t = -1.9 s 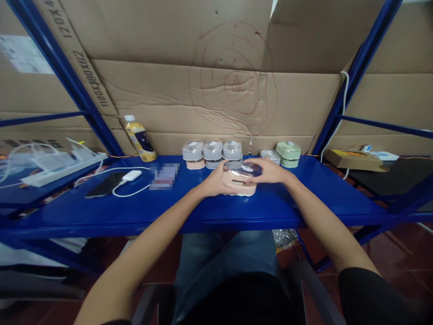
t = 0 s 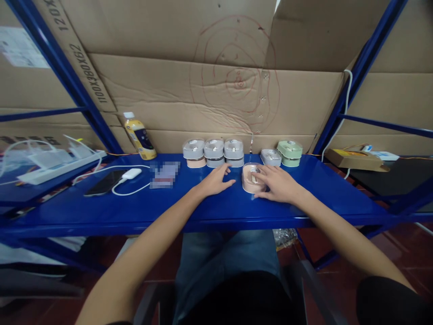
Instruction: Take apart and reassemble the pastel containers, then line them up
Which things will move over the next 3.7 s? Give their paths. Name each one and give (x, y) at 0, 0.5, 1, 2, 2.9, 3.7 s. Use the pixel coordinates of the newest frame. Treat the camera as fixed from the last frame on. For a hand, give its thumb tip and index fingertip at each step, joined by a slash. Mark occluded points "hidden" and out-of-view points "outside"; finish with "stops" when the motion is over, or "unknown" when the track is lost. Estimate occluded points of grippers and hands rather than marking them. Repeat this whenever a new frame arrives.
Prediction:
pink slotted container body: (253, 181) (252, 160) (254, 158) stops
clear lid of pink container: (253, 175) (252, 155) stops
gray slotted container body: (234, 151) (234, 151) (232, 150) (240, 181) (228, 159) (239, 179)
clear lid of gray container: (234, 144) (234, 144) (232, 145) (240, 176) (259, 155) (244, 169)
left hand: (235, 181)/(234, 168) (234, 180)/(233, 170) (233, 179)/(232, 170) (236, 194)/(235, 165) (226, 166)/(226, 164) (237, 190)/(234, 166)
right hand: (256, 196)/(252, 175) (257, 165)/(254, 157) (224, 158)/(235, 142) (250, 196)/(235, 167) (255, 155)/(253, 151) (240, 183)/(235, 161)

